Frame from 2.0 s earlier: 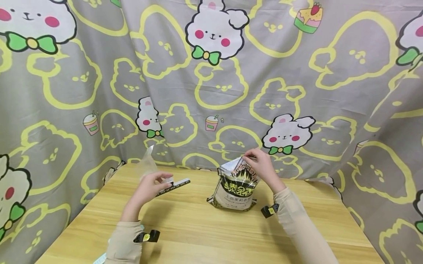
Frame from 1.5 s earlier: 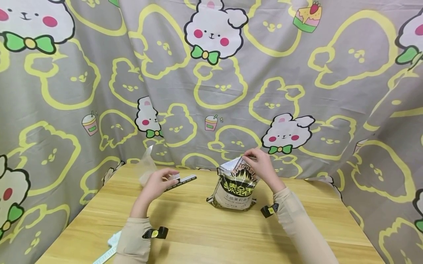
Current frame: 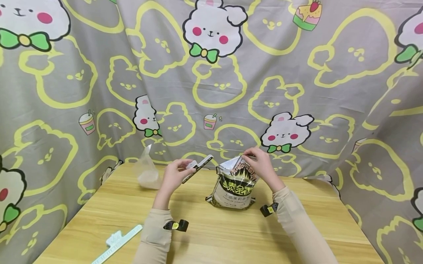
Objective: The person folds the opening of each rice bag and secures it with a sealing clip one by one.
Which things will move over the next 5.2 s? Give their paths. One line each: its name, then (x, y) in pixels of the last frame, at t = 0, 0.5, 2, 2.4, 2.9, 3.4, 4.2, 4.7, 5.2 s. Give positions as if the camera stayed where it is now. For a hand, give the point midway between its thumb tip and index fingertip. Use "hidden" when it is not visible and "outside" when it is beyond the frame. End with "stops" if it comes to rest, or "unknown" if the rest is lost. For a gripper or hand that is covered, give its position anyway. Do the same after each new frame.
black and white sealing clip: (198, 168) (202, 166) (213, 163) (212, 165) (212, 167) (210, 169) (211, 173) (213, 173) (216, 172)
left hand: (194, 166) (198, 163) (208, 160) (208, 162) (207, 165) (206, 166) (207, 169) (210, 169) (212, 168)

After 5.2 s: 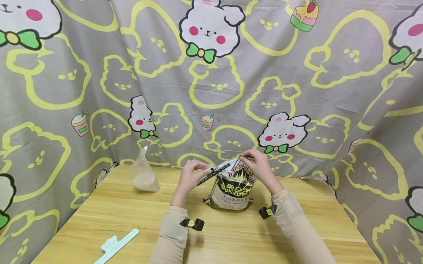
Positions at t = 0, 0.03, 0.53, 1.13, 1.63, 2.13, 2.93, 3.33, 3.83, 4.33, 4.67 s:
black and white sealing clip: (213, 173) (214, 173) (213, 172) (213, 172) (213, 172) (214, 171) (217, 169) (219, 169) (221, 167) stops

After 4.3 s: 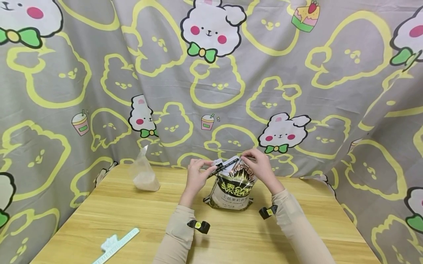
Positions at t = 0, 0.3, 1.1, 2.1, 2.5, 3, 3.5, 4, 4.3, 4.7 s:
black and white sealing clip: (223, 166) (223, 166) (223, 166) (227, 165) (229, 164) (231, 164) stops
left hand: (215, 166) (215, 166) (215, 166) (220, 164) (222, 164) (223, 163) stops
right hand: (242, 158) (245, 158) (250, 159) (250, 158) (250, 158) (250, 158) (250, 158) (251, 158) stops

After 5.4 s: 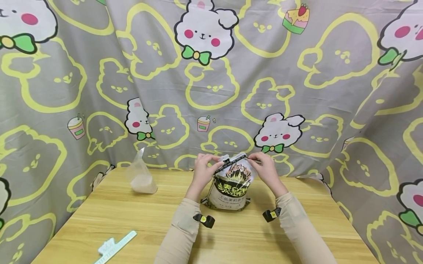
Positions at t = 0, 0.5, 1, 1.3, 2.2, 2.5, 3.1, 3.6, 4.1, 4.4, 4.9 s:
left hand: (223, 162) (222, 161) (221, 161) (220, 160) (220, 161) (218, 163) (211, 170) (200, 173) (192, 174) (183, 172) (163, 167)

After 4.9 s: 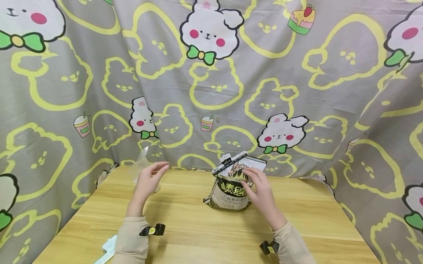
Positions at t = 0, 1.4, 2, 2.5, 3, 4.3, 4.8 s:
left hand: (167, 165) (134, 166) (127, 169) stops
right hand: (243, 178) (209, 190) (196, 187) (182, 186) (171, 183) (155, 172) (150, 174)

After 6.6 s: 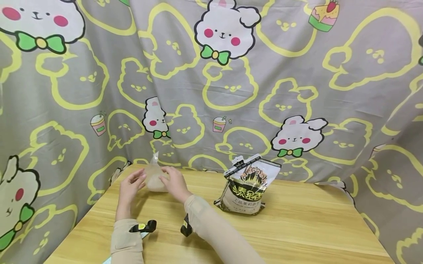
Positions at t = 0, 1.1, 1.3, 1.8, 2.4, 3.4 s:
small clear bag of rice: (155, 177) (166, 179) (168, 179) (173, 181) (181, 182) (189, 187)
left hand: (142, 173) (155, 176) (157, 175) (161, 175) (169, 178) (178, 182)
right hand: (158, 174) (171, 174) (173, 173) (178, 175) (186, 176) (194, 181)

